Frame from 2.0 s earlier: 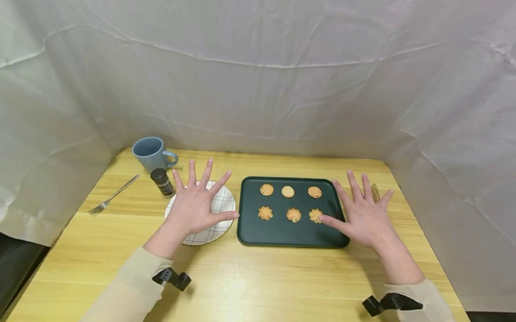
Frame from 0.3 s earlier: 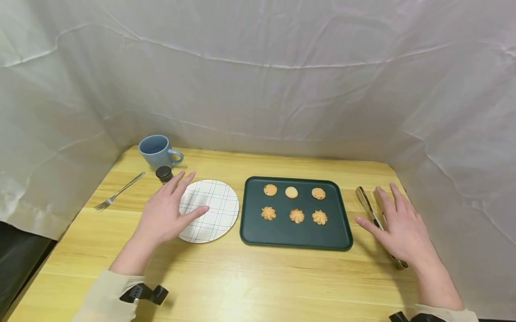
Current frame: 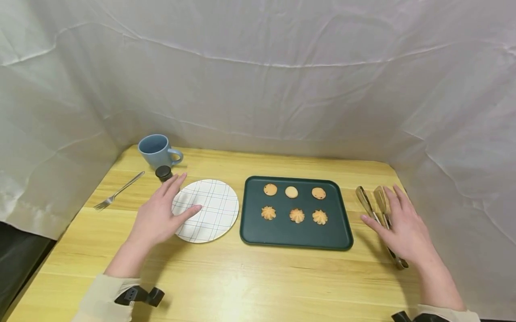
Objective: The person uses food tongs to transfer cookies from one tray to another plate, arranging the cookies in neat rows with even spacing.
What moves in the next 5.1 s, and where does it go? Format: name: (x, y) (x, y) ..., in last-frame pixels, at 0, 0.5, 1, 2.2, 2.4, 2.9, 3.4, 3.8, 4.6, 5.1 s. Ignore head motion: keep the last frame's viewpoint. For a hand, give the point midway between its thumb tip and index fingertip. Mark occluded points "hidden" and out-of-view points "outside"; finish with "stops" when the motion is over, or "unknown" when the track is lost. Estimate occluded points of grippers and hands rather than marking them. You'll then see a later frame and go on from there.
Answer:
metal food tongs: (382, 223) (382, 223) (382, 223) (383, 221) (382, 220) (378, 214) (374, 207) (371, 204) (353, 200) (345, 200)
left hand: (195, 189) (182, 192) (173, 194) (174, 202) stops
right hand: (376, 201) (380, 203) (379, 210) (379, 215) (376, 220) (378, 212) (377, 212) (374, 211) (359, 201) (352, 201)

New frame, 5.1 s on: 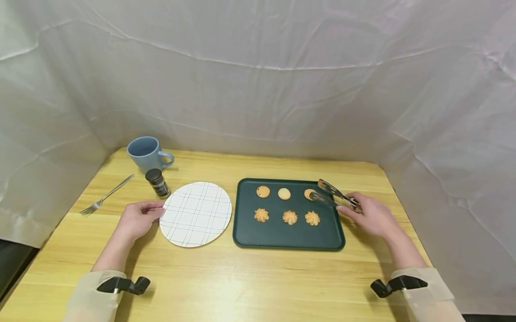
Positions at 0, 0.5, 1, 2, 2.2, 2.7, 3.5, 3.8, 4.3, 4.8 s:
metal food tongs: (339, 200) (335, 200) (334, 201) (333, 199) (334, 199) (333, 197) (320, 194) (309, 193) (291, 195) (278, 196)
round golden speckled cookie: (310, 194) (310, 194) (310, 194) (312, 191) (313, 191) (311, 190) (296, 189) (286, 188) (269, 191) (256, 193)
right hand: (343, 201) (338, 202) (338, 201) (336, 200) (336, 200) (336, 198) (325, 197) (314, 197) (297, 198) (284, 199)

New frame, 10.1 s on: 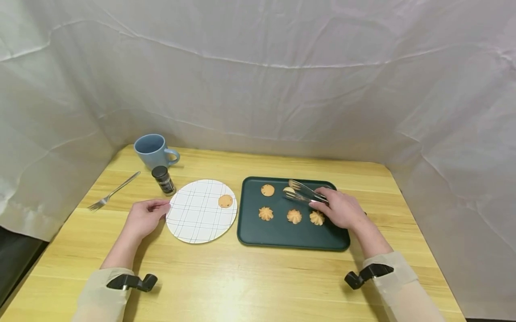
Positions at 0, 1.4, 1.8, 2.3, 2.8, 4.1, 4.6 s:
metal food tongs: (310, 196) (304, 191) (295, 190) (280, 189) (264, 190) (235, 197) (230, 198)
round pale cookie: (289, 191) (280, 189) (271, 188) (257, 187) (241, 189) (213, 198) (210, 198)
right hand: (314, 197) (307, 195) (299, 194) (285, 192) (269, 192) (240, 197) (235, 197)

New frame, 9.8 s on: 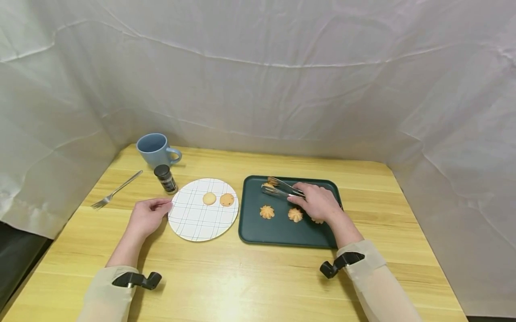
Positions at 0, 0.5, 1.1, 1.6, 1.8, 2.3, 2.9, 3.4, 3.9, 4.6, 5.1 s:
metal food tongs: (289, 191) (288, 190) (287, 189) (281, 186) (277, 186) (267, 187) (255, 189) (248, 189) (236, 192) (225, 195) (216, 196)
round golden speckled cookie: (268, 187) (268, 185) (266, 184) (261, 183) (257, 183) (247, 184) (236, 186) (227, 187) (216, 192) (205, 194) (198, 195)
right hand: (292, 192) (289, 191) (289, 189) (284, 189) (281, 189) (271, 189) (260, 191) (252, 193) (242, 195) (230, 196) (221, 195)

